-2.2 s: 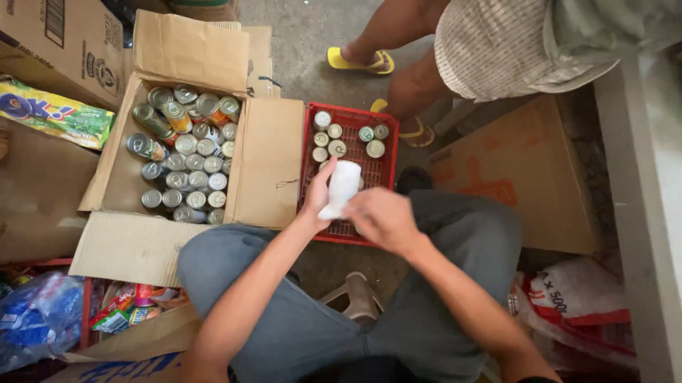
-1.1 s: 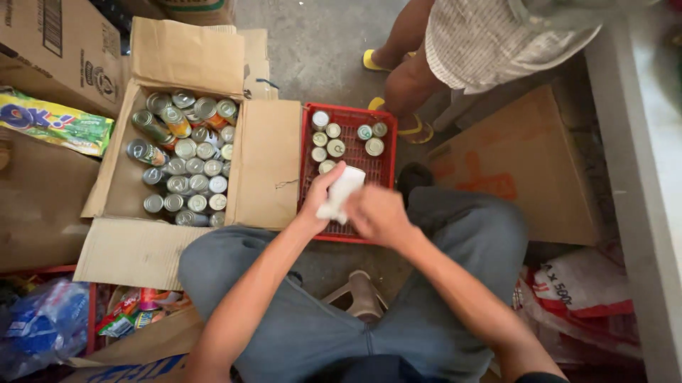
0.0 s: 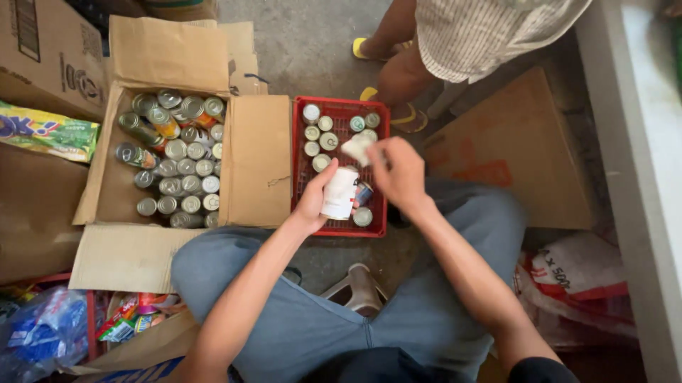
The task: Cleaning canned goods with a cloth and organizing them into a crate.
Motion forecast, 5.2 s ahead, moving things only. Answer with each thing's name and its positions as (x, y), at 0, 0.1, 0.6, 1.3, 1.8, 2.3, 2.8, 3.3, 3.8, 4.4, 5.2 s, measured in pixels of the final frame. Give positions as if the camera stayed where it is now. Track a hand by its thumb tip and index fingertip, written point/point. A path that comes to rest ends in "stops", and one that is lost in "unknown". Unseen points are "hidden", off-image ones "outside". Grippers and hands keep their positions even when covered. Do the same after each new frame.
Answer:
white cloth: (358, 147) (364, 156) (385, 162) (362, 190) (360, 197) (369, 182) (362, 191) (394, 166) (370, 182) (365, 168) (341, 185)
white-labelled can: (340, 193) (339, 191) (349, 187) (351, 191) (354, 187) (355, 189) (353, 195) (333, 184) (347, 160) (355, 162) (342, 162)
left hand: (333, 158)/(356, 177) (328, 154)/(353, 176) (359, 202)/(348, 169) (349, 198)/(355, 173) (353, 196)/(357, 170) (355, 193)/(356, 170) (352, 198)/(356, 175) (329, 157)/(335, 170) (337, 130)/(344, 146) (353, 140)/(363, 154) (343, 135)/(351, 154)
right hand: (369, 157)/(374, 157) (376, 162)/(381, 159) (396, 164)/(398, 160) (368, 199)/(374, 199) (366, 204)/(366, 199) (380, 181)/(379, 180) (367, 197)/(377, 197) (401, 167)/(403, 165) (362, 181)/(364, 183) (370, 171)/(372, 173) (343, 189)/(347, 192)

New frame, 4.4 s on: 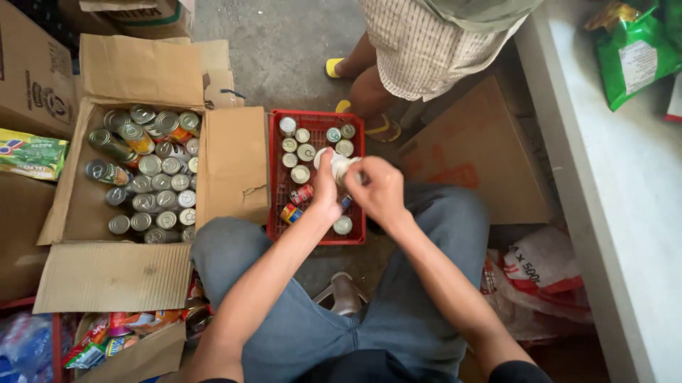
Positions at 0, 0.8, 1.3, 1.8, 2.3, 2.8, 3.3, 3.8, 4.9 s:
white cloth: (343, 169) (321, 187) (334, 181) (323, 180) (318, 178) (358, 153) (392, 131) (387, 129) (392, 169)
white-labelled can: (335, 165) (319, 166) (227, 174) (183, 169) (198, 127) stops
small bare silver can: hidden hidden (324, 218) (324, 218) (324, 218) (324, 218) (331, 212) (337, 206) (375, 177)
left hand: (331, 143)/(343, 158) (320, 139)/(330, 157) (250, 175)/(222, 169) (201, 157)/(177, 174) (214, 156)/(190, 146) (272, 107)/(267, 111) (323, 197)/(323, 187) (329, 212)/(328, 206) (370, 154)/(375, 158)
right hand: (347, 172)/(349, 174) (323, 190)/(327, 193) (340, 186)/(343, 181) (328, 185)/(330, 181) (323, 181)/(327, 178) (364, 159)/(365, 155) (395, 134)/(399, 131) (392, 132)/(393, 131) (381, 188)/(378, 170)

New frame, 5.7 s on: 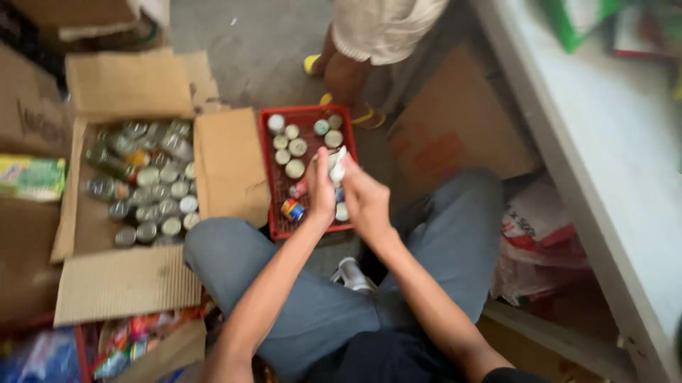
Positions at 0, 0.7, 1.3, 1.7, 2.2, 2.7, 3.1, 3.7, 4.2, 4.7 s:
white cloth: (338, 165) (328, 180) (338, 165) (345, 160) (359, 163) (376, 187) (352, 197) (366, 181) (354, 189) (352, 188)
small bare silver can: (331, 167) (327, 170) (323, 177) (324, 178) (333, 173) (335, 178) (344, 186) (357, 192) (351, 190) (348, 189)
left hand: (324, 151)/(335, 155) (305, 158)/(321, 160) (319, 154)/(323, 164) (330, 158)/(330, 163) (364, 174)/(350, 163) (353, 184)/(339, 162) (349, 183)/(348, 170) (360, 191)/(363, 173) (353, 185)/(354, 173) (349, 187)/(351, 174)
right hand: (345, 179)/(339, 162) (331, 188)/(332, 183) (338, 172)/(342, 174) (341, 167)/(344, 171) (354, 172)/(356, 178) (377, 186)/(380, 184) (356, 205)/(355, 205) (370, 187)/(369, 188) (359, 194)/(358, 193) (354, 194)/(356, 192)

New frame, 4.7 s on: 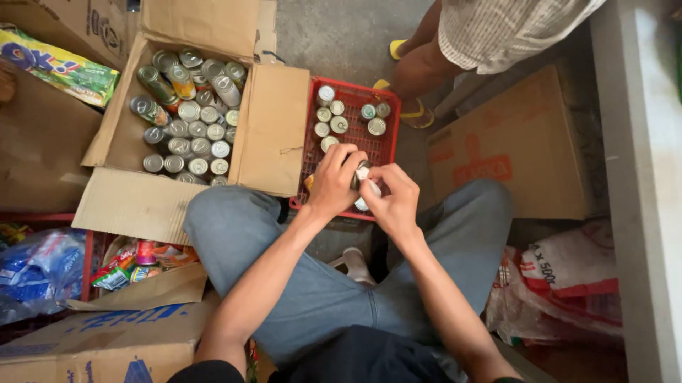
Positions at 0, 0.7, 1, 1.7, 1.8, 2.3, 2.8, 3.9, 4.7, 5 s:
white cloth: (363, 173) (362, 170) (361, 173) (362, 178) (366, 181) (372, 169) (388, 172) (387, 167) (390, 178) (394, 159)
small bare silver can: (359, 173) (356, 175) (356, 175) (357, 178) (359, 178) (362, 179) (353, 172) (359, 168) (374, 193) (365, 172)
left hand: (359, 172)/(366, 159) (355, 174)/(363, 159) (356, 175)/(363, 160) (365, 176)/(364, 164) (363, 180)/(365, 164) (365, 183)/(368, 164) (350, 144)/(350, 150) (346, 143)/(357, 162) (387, 204)/(379, 181) (376, 179)/(364, 165)
right hand: (363, 180)/(365, 178) (363, 178)/(366, 175) (362, 182)/(365, 179) (363, 188)/(363, 185) (366, 186)/(367, 183) (372, 177)/(375, 175) (396, 172)/(396, 165) (390, 177)/(388, 177) (387, 178)/(381, 171) (383, 195)/(384, 171)

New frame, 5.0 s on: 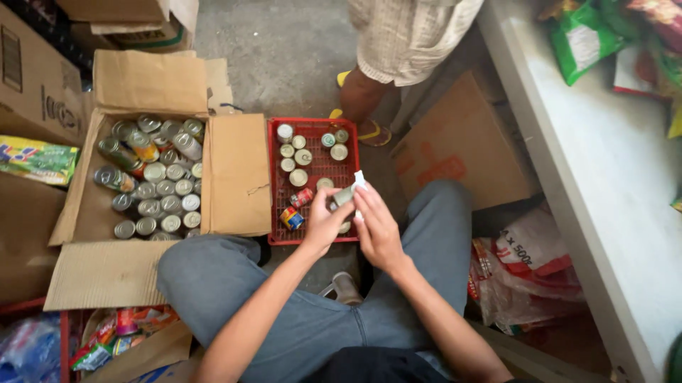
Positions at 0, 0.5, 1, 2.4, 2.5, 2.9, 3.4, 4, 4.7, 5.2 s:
white cloth: (359, 181) (385, 198) (374, 230) (311, 173) (312, 175) (322, 171) (318, 172) (345, 183) (369, 181) (358, 186)
small bare silver can: (342, 198) (374, 219) (375, 250) (302, 186) (306, 190) (313, 188) (314, 191) (317, 178) (260, 175) (177, 188)
left hand: (353, 202)/(340, 192) (367, 212)/(374, 219) (357, 234)/(368, 238) (317, 200)/(301, 174) (319, 205)/(312, 176) (325, 199)/(316, 175) (321, 198)/(319, 176) (322, 192)/(313, 172) (278, 178)/(256, 164) (194, 184)/(168, 186)
right hand: (356, 215)/(352, 193) (382, 223)/(389, 194) (396, 223)/(378, 216) (317, 177)/(311, 176) (314, 184)/(311, 181) (328, 182)/(322, 177) (325, 182)/(317, 173) (347, 167)/(339, 169) (375, 155)/(367, 161) (360, 161)/(352, 171)

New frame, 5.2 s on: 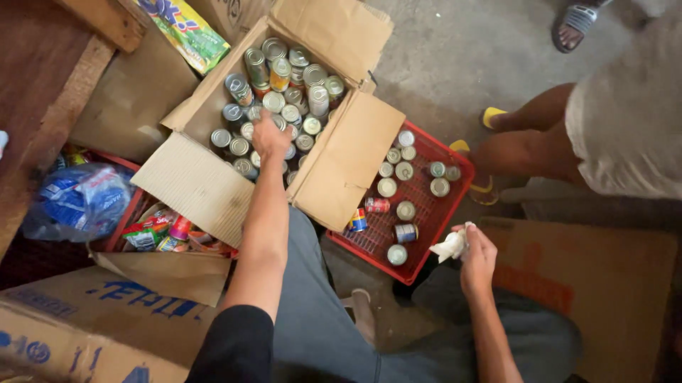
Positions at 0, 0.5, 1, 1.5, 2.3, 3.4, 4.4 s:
white cloth: (450, 246) (437, 241) (438, 231) (487, 229) (485, 227) (645, 272) (417, 224)
small bare silver can: (275, 123) (258, 110) (266, 90) stops
left hand: (290, 128)/(268, 115) (272, 116)/(252, 96) (269, 111)/(251, 91) (421, 177)/(421, 165) (398, 236)/(391, 215) (400, 204)/(423, 227) (396, 204)/(405, 213)
right hand: (469, 225)/(453, 227) (457, 224)/(441, 228) (456, 216)/(442, 219) (509, 224)/(495, 216) (504, 220)/(490, 214) outside (385, 257)/(415, 227)

